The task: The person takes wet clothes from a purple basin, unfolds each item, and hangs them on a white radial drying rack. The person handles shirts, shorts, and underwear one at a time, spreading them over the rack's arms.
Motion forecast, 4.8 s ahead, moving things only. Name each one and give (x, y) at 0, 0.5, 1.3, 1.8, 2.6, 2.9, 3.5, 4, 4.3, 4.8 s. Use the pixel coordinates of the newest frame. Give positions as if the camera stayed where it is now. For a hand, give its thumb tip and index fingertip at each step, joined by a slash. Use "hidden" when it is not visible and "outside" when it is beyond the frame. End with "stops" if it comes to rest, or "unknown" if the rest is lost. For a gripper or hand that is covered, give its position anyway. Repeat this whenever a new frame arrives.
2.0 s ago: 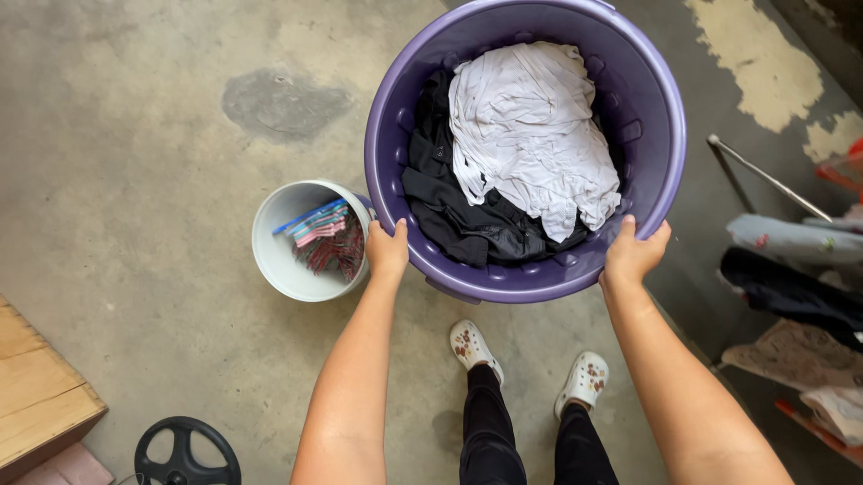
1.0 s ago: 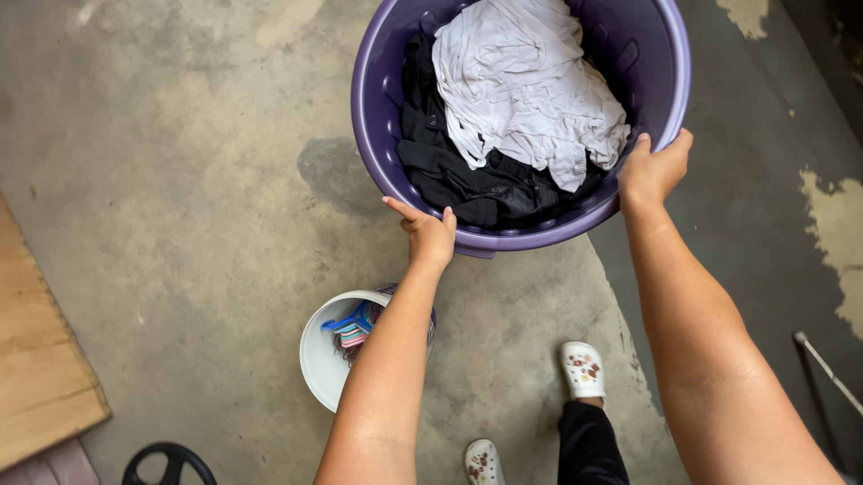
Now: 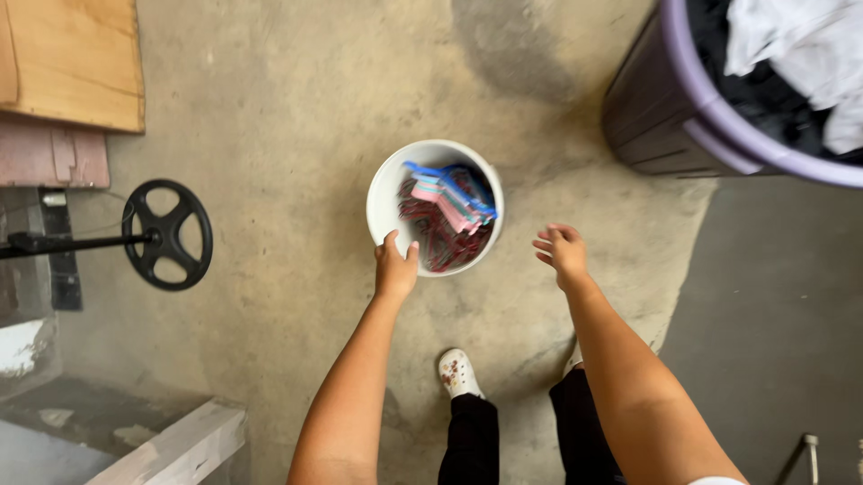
purple laundry basin: (769, 67) (769, 67) (769, 67) (633, 83) (658, 73) (649, 61) (743, 75) (728, 118) stops
white bucket of hangers: (434, 209) (451, 194) (650, 270) (762, 258) outside (833, 258) stops
left hand: (416, 244)/(393, 229) (415, 257)/(398, 244) (550, 269)/(548, 253) (606, 261)/(611, 239) (575, 194)/(579, 172) (532, 166)/(562, 110) (498, 248)/(493, 193) (424, 271)/(400, 216) (264, 303)/(211, 259) outside
right hand: (554, 227)/(553, 226) (509, 219)/(510, 221) (658, 335)/(648, 328) (723, 307)/(699, 297) (784, 186)/(711, 184) (773, 190)/(847, 137) (582, 208)/(604, 196) (447, 223)/(465, 184) (292, 280)/(304, 241) outside

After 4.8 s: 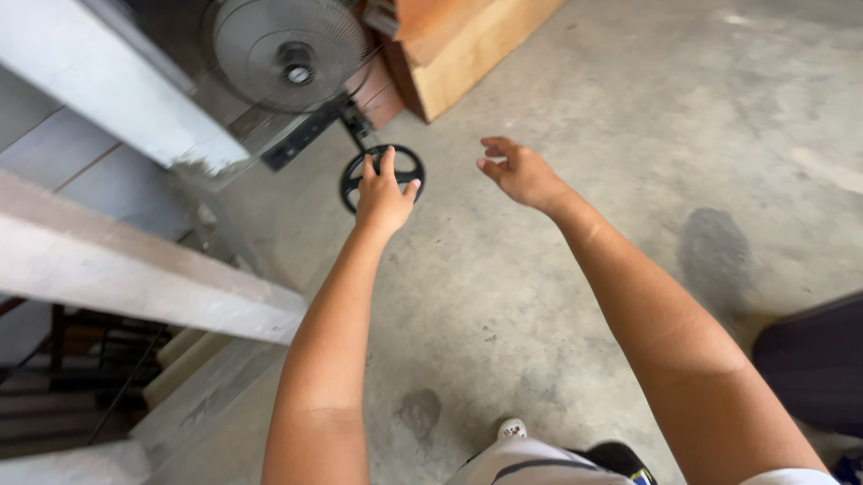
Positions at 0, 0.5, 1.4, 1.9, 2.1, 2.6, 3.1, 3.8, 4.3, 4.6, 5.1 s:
black pedestal fan: (307, 78) (307, 78) (361, 173) (372, 162) (368, 157) (348, 199) stops
left hand: (418, 185)/(390, 148) (353, 192)/(312, 170) (350, 245)/(315, 233) (354, 244)/(320, 229) (355, 239)/(323, 224) (377, 211)/(347, 193) (417, 174)/(389, 151) (640, 194)/(621, 164) (778, 277)/(763, 247) (774, 301)/(761, 284) (724, 331)/(715, 323)
right hand: (480, 164)/(487, 143) (404, 140)/(421, 109) (399, 116)/(435, 119) (402, 83)/(438, 81) (402, 83)/(440, 79) (398, 121)/(426, 105) (439, 112)/(466, 92) (695, 183)/(713, 173) outside (862, 346)/(859, 352) (796, 384)/(795, 401)

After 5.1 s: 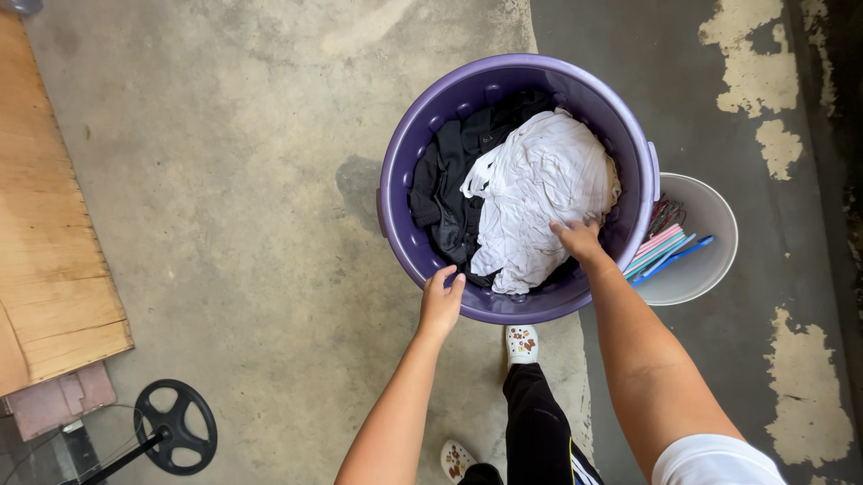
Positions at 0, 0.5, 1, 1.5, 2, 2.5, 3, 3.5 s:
white garment: (542, 191) (539, 189) (539, 182) hidden hidden outside outside outside
left hand: (462, 276)/(454, 266) (458, 278)/(453, 272) (468, 272)/(465, 266) (487, 239)/(470, 211) (487, 217)/(480, 210) (459, 126)/(489, 122) (536, 287)/(500, 125) (463, 199)/(486, 200)
right hand: (552, 221)/(567, 222) (546, 227)/(563, 226) (540, 224)/(551, 226) (534, 178)/(506, 178) unknown

